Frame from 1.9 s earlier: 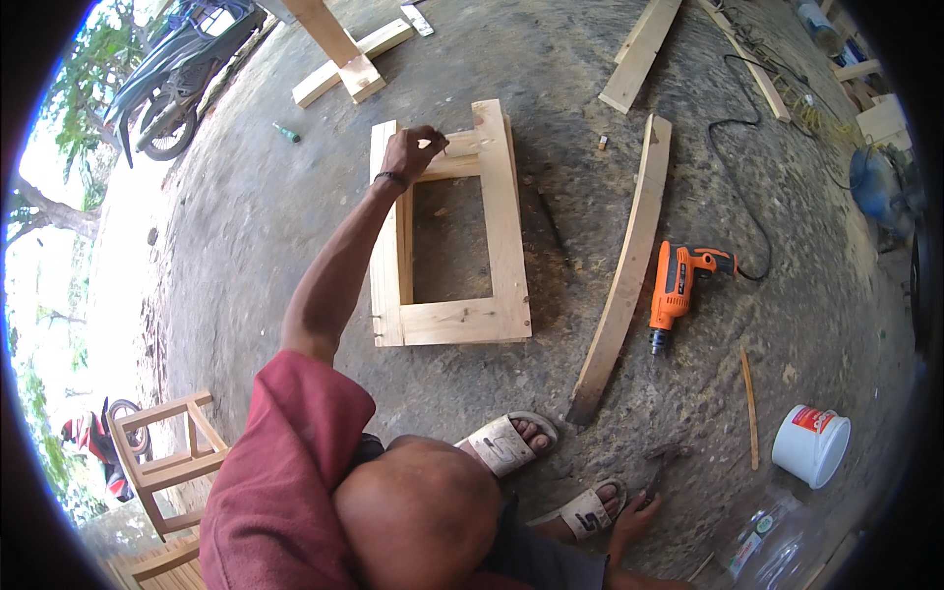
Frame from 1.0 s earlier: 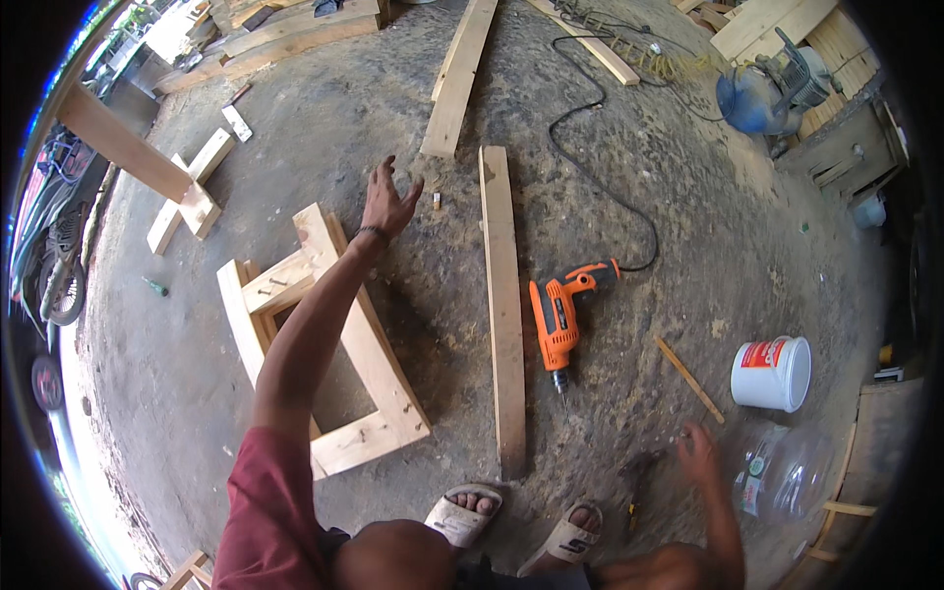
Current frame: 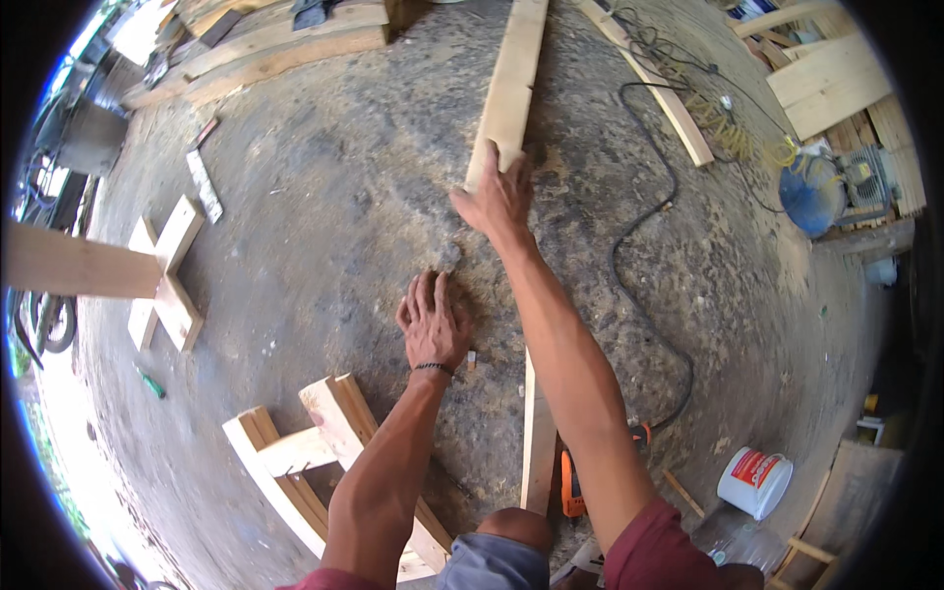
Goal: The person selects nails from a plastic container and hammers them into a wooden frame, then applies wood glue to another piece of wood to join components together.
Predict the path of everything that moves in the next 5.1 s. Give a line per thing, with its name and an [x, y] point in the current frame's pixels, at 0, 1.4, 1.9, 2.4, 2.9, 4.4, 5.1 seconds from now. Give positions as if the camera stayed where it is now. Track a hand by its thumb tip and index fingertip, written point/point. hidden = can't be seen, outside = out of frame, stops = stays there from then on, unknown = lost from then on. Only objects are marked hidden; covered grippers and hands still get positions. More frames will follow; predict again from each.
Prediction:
wide pine plank with edge knot: [509, 86] [534, 203] [534, 203] [534, 203] [534, 203] [563, 229] hidden
wide pine plank: [506, 160] [506, 160] [506, 160] [506, 160] [506, 160] [551, 230] hidden
long pine plank: [653, 81] [653, 81] [639, 65] [672, 121] [840, 455] hidden hidden
left hand: [455, 311]/[440, 275] [450, 321]/[436, 284] [460, 334]/[440, 294] [456, 325]/[436, 285] [456, 295]/[434, 263] [551, 362]/[488, 280] unknown
right hand: [457, 194]/[496, 142] [649, 175]/[691, 170] [676, 157]/[706, 156] [710, 264]/[715, 255] unknown

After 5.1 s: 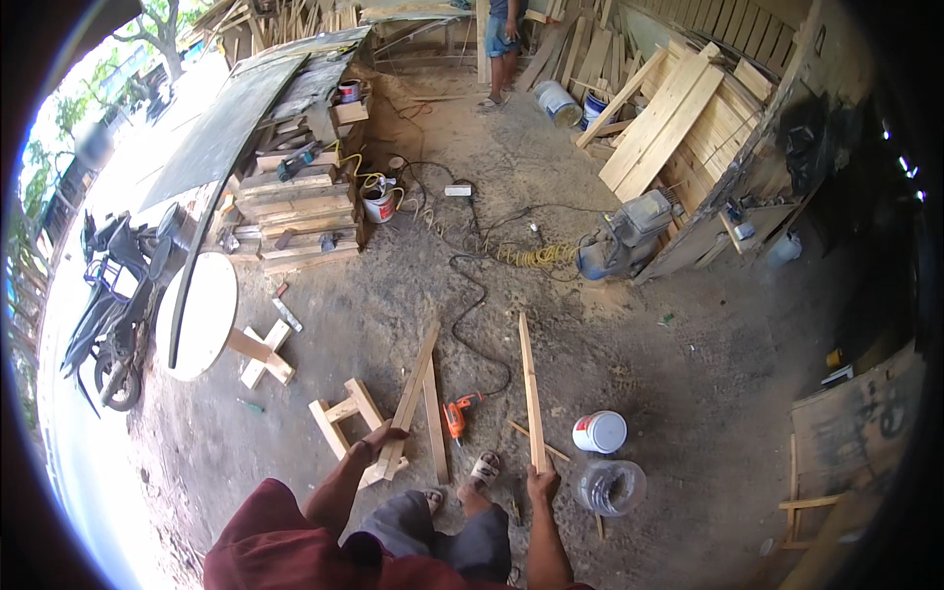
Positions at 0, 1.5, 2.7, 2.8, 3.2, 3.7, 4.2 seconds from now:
wide pine plank with edge knot: [411, 395] [387, 565] outside outside [398, 581] [393, 551] outside
wide pine plank: [404, 395] [389, 556] outside outside outside outside outside
long pine plank: [531, 395] outside outside stops
left hand: [407, 436]/[404, 428] [357, 545]/[356, 559] outside outside [358, 554]/[374, 544] [346, 509]/[360, 511] outside
right hand: [529, 467]/[545, 452] outside outside outside outside outside outside

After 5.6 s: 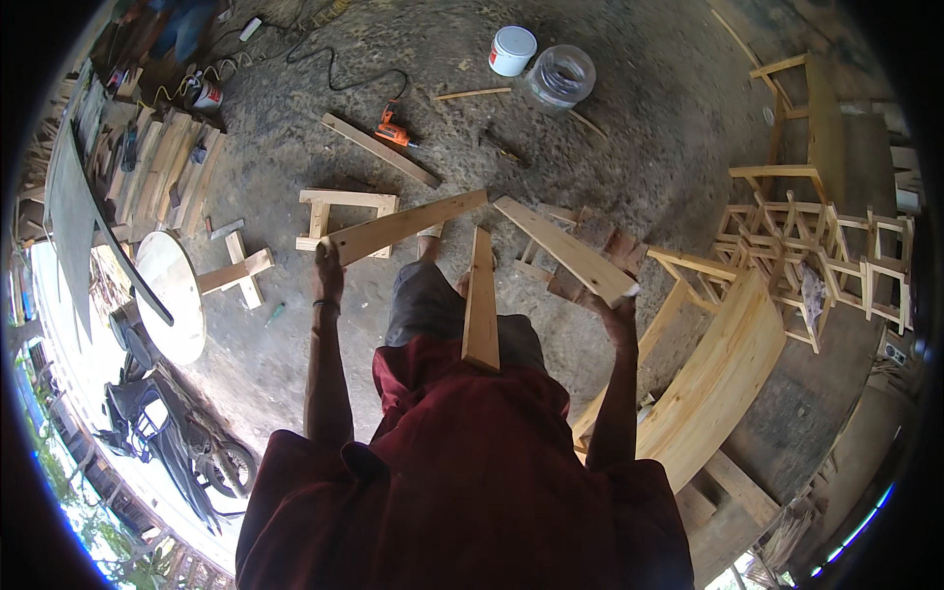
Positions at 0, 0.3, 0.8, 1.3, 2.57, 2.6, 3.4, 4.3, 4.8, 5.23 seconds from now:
wide pine plank with edge knot: [406, 224] [475, 240] [493, 251] [485, 246] [506, 227] [509, 222] [514, 196] [494, 188] [502, 184] [501, 183]
wide pine plank: [566, 251] [497, 242] [501, 243] [490, 239] [515, 231] [518, 226] [521, 199] [500, 188] [508, 184] [508, 182]
long pine plank: [481, 301] [481, 301] [481, 301] [481, 301] [481, 301] [481, 301] [534, 234] [510, 301] [494, 295] [488, 277]
left hand: [327, 239]/[334, 239] [464, 278]/[464, 250] [524, 302]/[513, 263] [522, 279]/[518, 243] [558, 208]/[554, 176] [554, 203]/[548, 171] [540, 159]/[529, 129] [500, 133]/[490, 115] [497, 133]/[488, 116] [493, 127]/[482, 111]
right hand: [592, 299]/[613, 275] [491, 291]/[514, 238] [514, 309]/[533, 257] [508, 292]/[525, 244] [532, 296]/[543, 273] [527, 308]/[529, 285] [563, 240]/[576, 219] [499, 302]/[504, 270] [453, 338]/[445, 319] [432, 329]/[429, 291]

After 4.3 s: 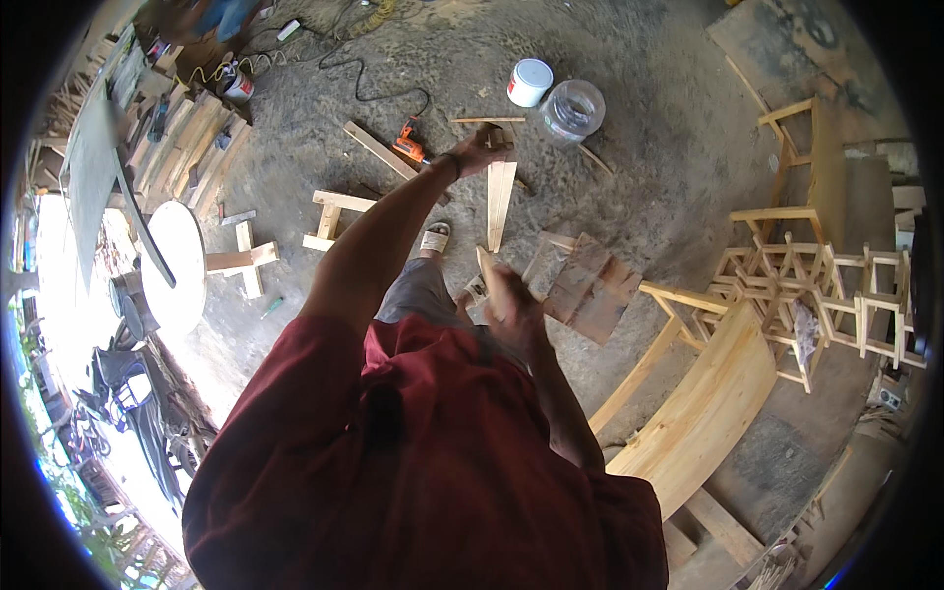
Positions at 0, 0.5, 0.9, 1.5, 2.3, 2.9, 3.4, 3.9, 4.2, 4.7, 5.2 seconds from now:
wide pine plank with edge knot: [499, 199] [506, 196] [506, 195] [511, 172] [535, 201] [521, 231] [560, 309] [586, 404] [593, 383] [582, 357] [578, 360]
wide pine plank: [504, 199] [512, 196] [512, 195] [517, 172] [543, 204] [528, 235] [566, 313] [592, 408] [600, 386] [589, 362] [586, 363]
long pine plank: [499, 285] [486, 288] [483, 274] [527, 239] [535, 232] [532, 265] [573, 364] [601, 448] [607, 424] [592, 395] [589, 399]
left hand: [509, 148]/[503, 133] [507, 147]/[501, 133] [504, 141]/[497, 128] [518, 138]/[511, 124] [539, 205]/[534, 178] [508, 272]/[532, 201] [536, 350]/[572, 287] [571, 435]/[612, 386] [584, 413]/[620, 369] [596, 364]/[636, 315] [565, 368]/[581, 306]
right hand: [490, 299]/[498, 267] [443, 331]/[437, 310] [424, 321]/[427, 283] [529, 225]/[530, 215] [534, 233]/[549, 213] [519, 266]/[537, 246] [549, 354]/[568, 328] [568, 434]/[597, 423] [585, 413]/[604, 400] [603, 363]/[610, 352] [598, 362]/[619, 342]

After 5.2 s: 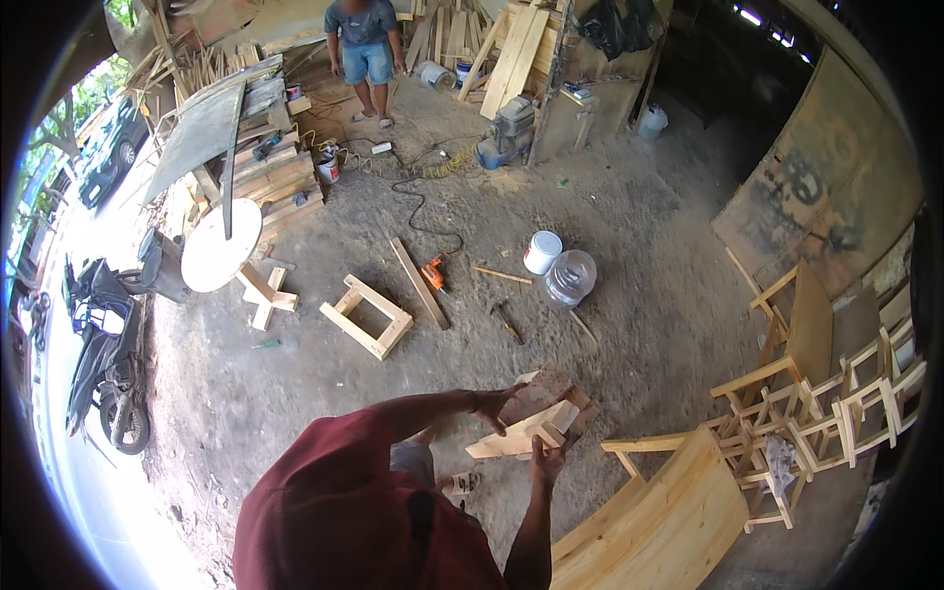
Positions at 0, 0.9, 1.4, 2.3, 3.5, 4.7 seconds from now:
wide pine plank with edge knot: [516, 434] [518, 433] [547, 417] [519, 426] [524, 414] hidden
wide pine plank: [524, 438] [524, 439] [560, 424] [522, 434] [530, 424] hidden
long pine plank: [516, 445] [519, 446] [515, 443] [520, 460] [535, 435] hidden
left hand: [502, 437]/[528, 383] [398, 442]/[388, 410] [562, 435]/[567, 389] [537, 421]/[567, 410] [504, 397]/[516, 357] [384, 322]/[381, 326]
right hand: [535, 438]/[559, 427] [531, 438]/[552, 431] [525, 435]/[550, 427] [525, 453]/[554, 458] [529, 447]/[574, 440] [507, 286]/[512, 296]

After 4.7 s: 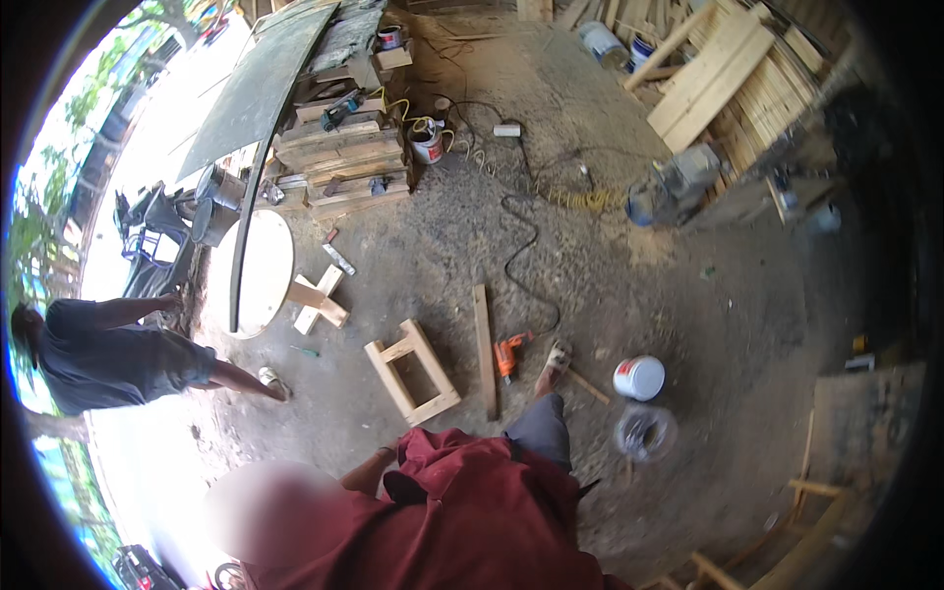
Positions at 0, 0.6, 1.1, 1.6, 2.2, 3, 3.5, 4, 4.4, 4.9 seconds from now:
left hand: [412, 443]/[410, 439] [503, 312]/[498, 314] [479, 116]/[477, 122] [510, 75]/[511, 80] [501, 17]/[501, 21] outside outside outside outside outside
right hand: [555, 476]/[558, 477] [676, 260]/[675, 262] [625, 143]/[624, 146] [611, 52]/[612, 55] [591, 34]/[593, 38] outside outside outside outside outside

